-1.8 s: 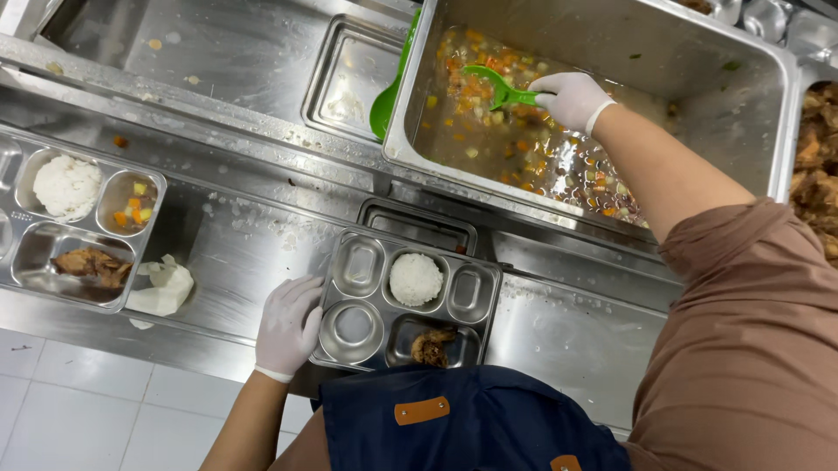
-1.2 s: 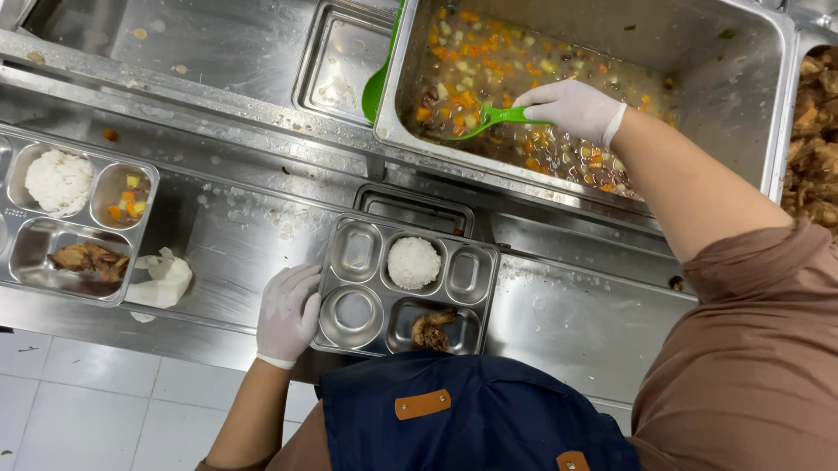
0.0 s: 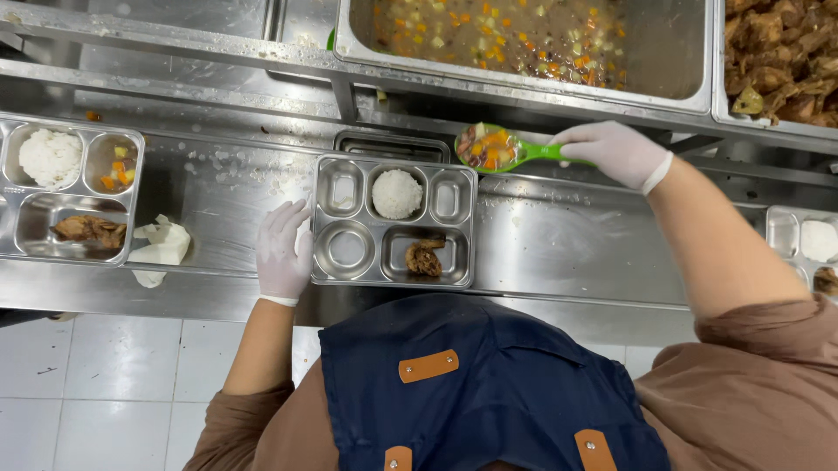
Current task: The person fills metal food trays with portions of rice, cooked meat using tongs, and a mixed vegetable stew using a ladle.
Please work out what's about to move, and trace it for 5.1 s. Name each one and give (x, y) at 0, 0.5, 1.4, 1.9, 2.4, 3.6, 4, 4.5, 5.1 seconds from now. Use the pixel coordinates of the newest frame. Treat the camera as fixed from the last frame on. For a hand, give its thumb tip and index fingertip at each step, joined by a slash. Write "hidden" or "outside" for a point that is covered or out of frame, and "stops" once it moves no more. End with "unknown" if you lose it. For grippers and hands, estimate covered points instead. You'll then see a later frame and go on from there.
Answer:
green plastic ladle: (516, 150) (498, 188) (801, 253) (595, 231) (564, 8) (493, 44) (513, 40) (505, 159) (464, 187)
steel compartment tray: (394, 222) (400, 218) (168, 202) (134, 202) stops
steel compartment tray: (807, 251) (807, 251) (826, 265) (609, 244) (373, 219) (382, 209) (384, 209) (381, 231) (378, 240)
left hand: (308, 231)/(312, 213) (488, 290)/(485, 267) (272, 230)/(270, 248) (358, 239)/(361, 229) (296, 245)/(290, 237) (285, 241)/(296, 232) (286, 239)/(295, 243) (288, 234)/(287, 218) (467, 295)/(457, 276)
right hand: (561, 151)/(548, 150) (515, 199)/(514, 195) (803, 277)/(806, 273) (629, 237)/(623, 244) (602, 9)/(598, 8) (524, 32)/(516, 48) (554, 28)/(542, 42) (540, 152)/(529, 149) (487, 194)/(485, 186)

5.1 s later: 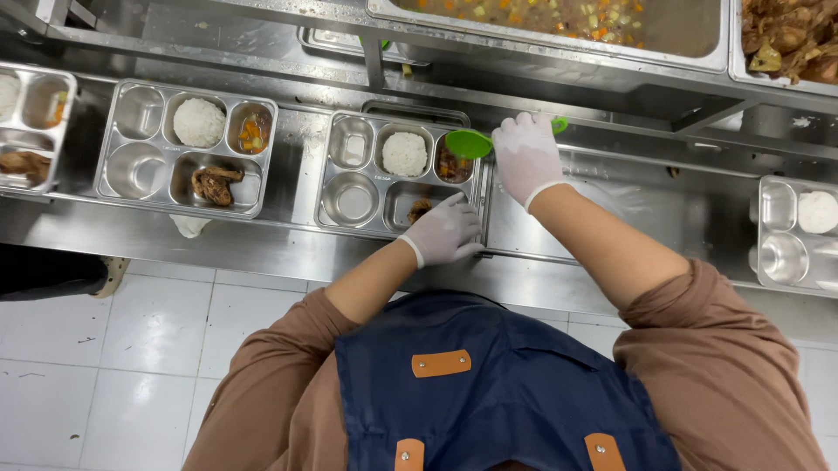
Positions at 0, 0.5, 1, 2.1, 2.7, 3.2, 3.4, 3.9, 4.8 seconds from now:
green plastic ladle: (486, 141) (466, 177) (426, 270) outside stops
steel compartment tray: (403, 177) (326, 169) (119, 146) hidden hidden hidden hidden hidden hidden
steel compartment tray: (801, 235) (801, 235) (801, 235) (807, 237) (639, 222) (663, 220) (660, 221) (753, 221) outside
steel compartment tray: hidden hidden hidden outside outside outside (825, 243) (726, 222) (652, 218)
left hand: (486, 247)/(477, 232) (410, 232)/(402, 222) (211, 191)/(206, 198) (687, 251)/(673, 219) (651, 231)/(603, 202) (773, 239)/(768, 201) (760, 256)/(738, 209) (694, 229)/(696, 200) (725, 245)/(707, 230)
right hand: (508, 148)/(506, 141) (495, 185)/(488, 175) (450, 276)/(433, 268) (787, 276)/(771, 267) outside outside outside outside unknown

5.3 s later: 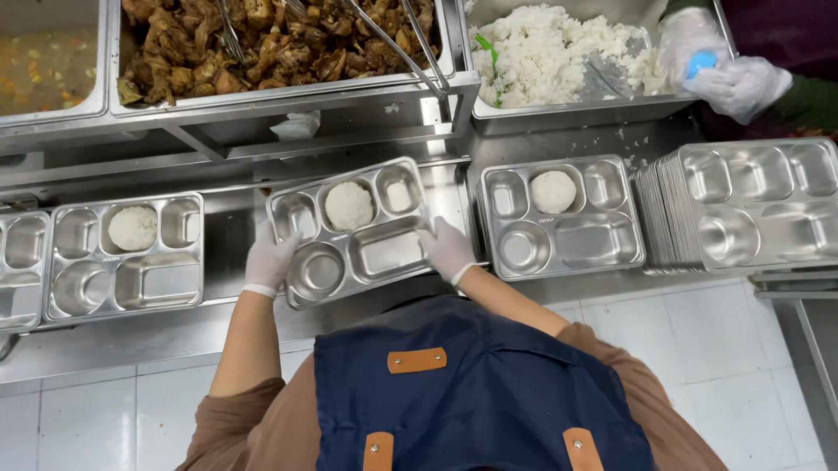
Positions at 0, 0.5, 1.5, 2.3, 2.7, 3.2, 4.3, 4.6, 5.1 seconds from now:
metal tongs: (401, 46) (401, 46) (401, 46) (401, 46) (364, 0) (191, 39) (13, 249) (9, 232) (172, 29)
steel compartment tray: (18, 270) (18, 270) (18, 270) outside outside outside outside outside outside
steel compartment tray: (126, 258) (126, 258) (81, 258) (50, 265) (1, 262) stops
steel compartment tray: (354, 232) (305, 240) (273, 238) stops
steel compartment tray: (560, 217) (556, 214) (498, 201) (312, 230) (205, 225) stops
left hand: (297, 228)/(289, 217) (240, 237)/(232, 229) (216, 225)/(203, 219) (50, 284)/(43, 296) (44, 289)/(56, 305) (33, 294)/(50, 302) outside outside outside
right hand: (424, 232)/(436, 236) (569, 226)/(577, 222) (606, 236)/(631, 253) (450, 189)/(466, 181) (385, 51)/(430, 29) (204, 47)/(253, 47) (71, 248)/(88, 245) (65, 231)/(82, 215) (213, 66)/(240, 63)

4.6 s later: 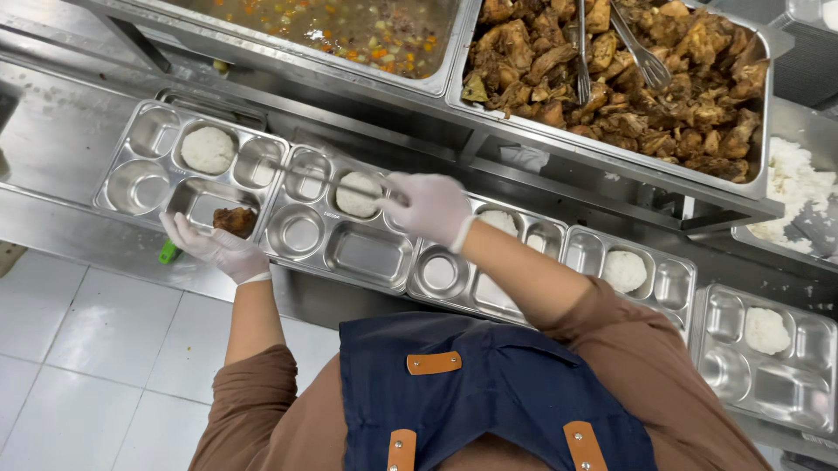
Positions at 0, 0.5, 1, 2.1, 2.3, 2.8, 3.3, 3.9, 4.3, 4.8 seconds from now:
metal tongs: (327, 181) (548, 59) (496, 122) (620, 67) (617, 105) (640, 131) (667, 223) (586, 87) (704, 215) (590, 331)
steel compartment tray: (487, 259) (487, 259) (487, 259) (487, 259) (487, 259) (487, 259) (487, 259) (486, 264) (450, 252) (388, 227)
steel compartment tray: (628, 285) (628, 285) (628, 285) (628, 285) (628, 285) (628, 285) (628, 285) (628, 285) (628, 285) (540, 280)
left hand: (209, 230)/(173, 212) (209, 230)/(186, 209) (252, 234)/(244, 205) (311, 244)/(312, 212) (312, 245)/(314, 212) (311, 241)/(315, 211) (312, 238)/(317, 210) (424, 266)/(437, 245) (484, 299)/(494, 288) (470, 296)/(462, 292)
right hand: (383, 203)/(390, 190) (571, 108)/(585, 112) (555, 171)/(561, 202) (657, 112)/(686, 139) (659, 142)/(688, 147) (716, 193)/(737, 231) (667, 250)/(680, 233) (652, 111)/(657, 132) (768, 282)/(785, 316) (641, 372)/(648, 379)

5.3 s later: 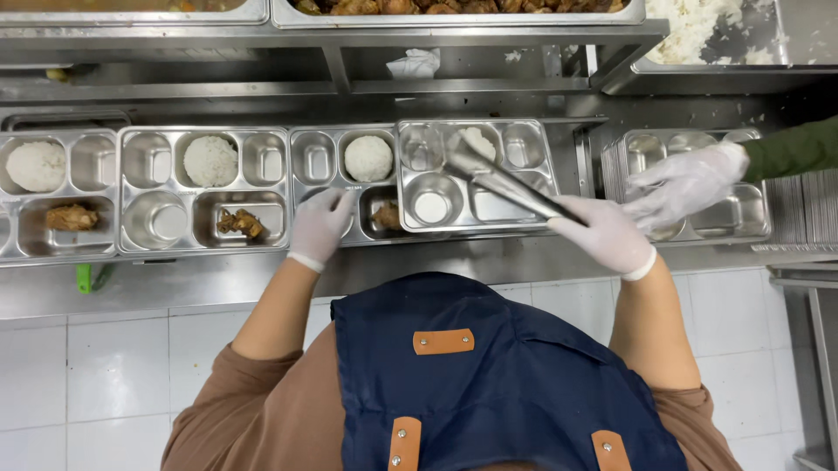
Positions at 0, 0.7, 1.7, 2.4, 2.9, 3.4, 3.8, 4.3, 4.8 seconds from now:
metal tongs: (513, 187) (627, 34) outside outside outside (679, 131) (604, 213) hidden hidden
steel compartment tray: (351, 183) (377, 171) (372, 173) (374, 173) (370, 175) (362, 176) (350, 187) (393, 155) (393, 155)
steel compartment tray: (474, 174) (532, 158) (558, 170) (558, 170) (558, 170) (552, 171) (504, 166) stops
left hand: (360, 192)/(355, 201) (449, 199)/(434, 210) (462, 190)/(458, 192) (474, 189)/(474, 181) (460, 194)/(462, 186) (496, 227)/(489, 213) (457, 236)/(447, 224) (252, 319)/(233, 296) (121, 271)/(79, 269)
right hand: (546, 219)/(544, 201) (677, 97)/(665, 91) outside outside outside (737, 163)/(728, 150) (643, 242)/(653, 232) unknown

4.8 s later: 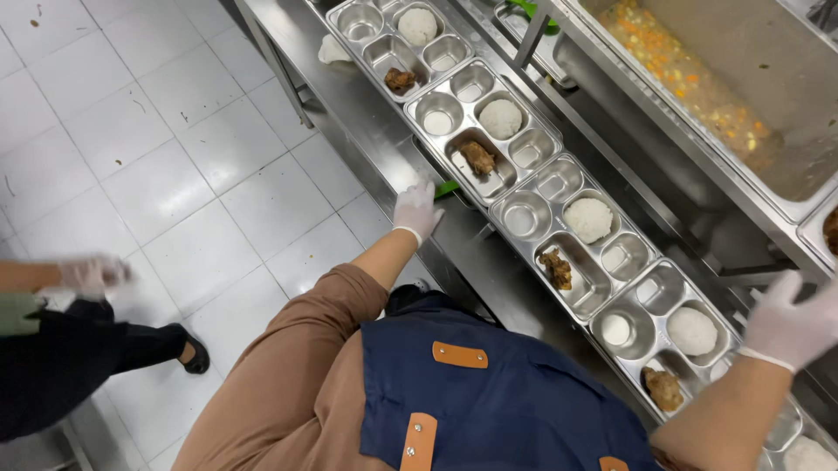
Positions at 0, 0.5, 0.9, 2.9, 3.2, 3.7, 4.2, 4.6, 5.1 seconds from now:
green plastic ladle: (445, 190) (388, 162) (378, 87) (644, 44) (605, 58) (629, 41) (625, 34) (613, 13) (582, 11)
left hand: (444, 211)/(429, 185) (355, 205)/(341, 202) (356, 112)/(341, 113) outside outside outside outside outside outside
right hand: (801, 280)/outside (479, 190)/(466, 182) (375, 111)/(368, 128) (682, 63)/(668, 67) (644, 69)/(628, 76) (673, 56)/(658, 63) (671, 51)/(655, 57) (662, 31)/(650, 37) (626, 30)/(620, 37)

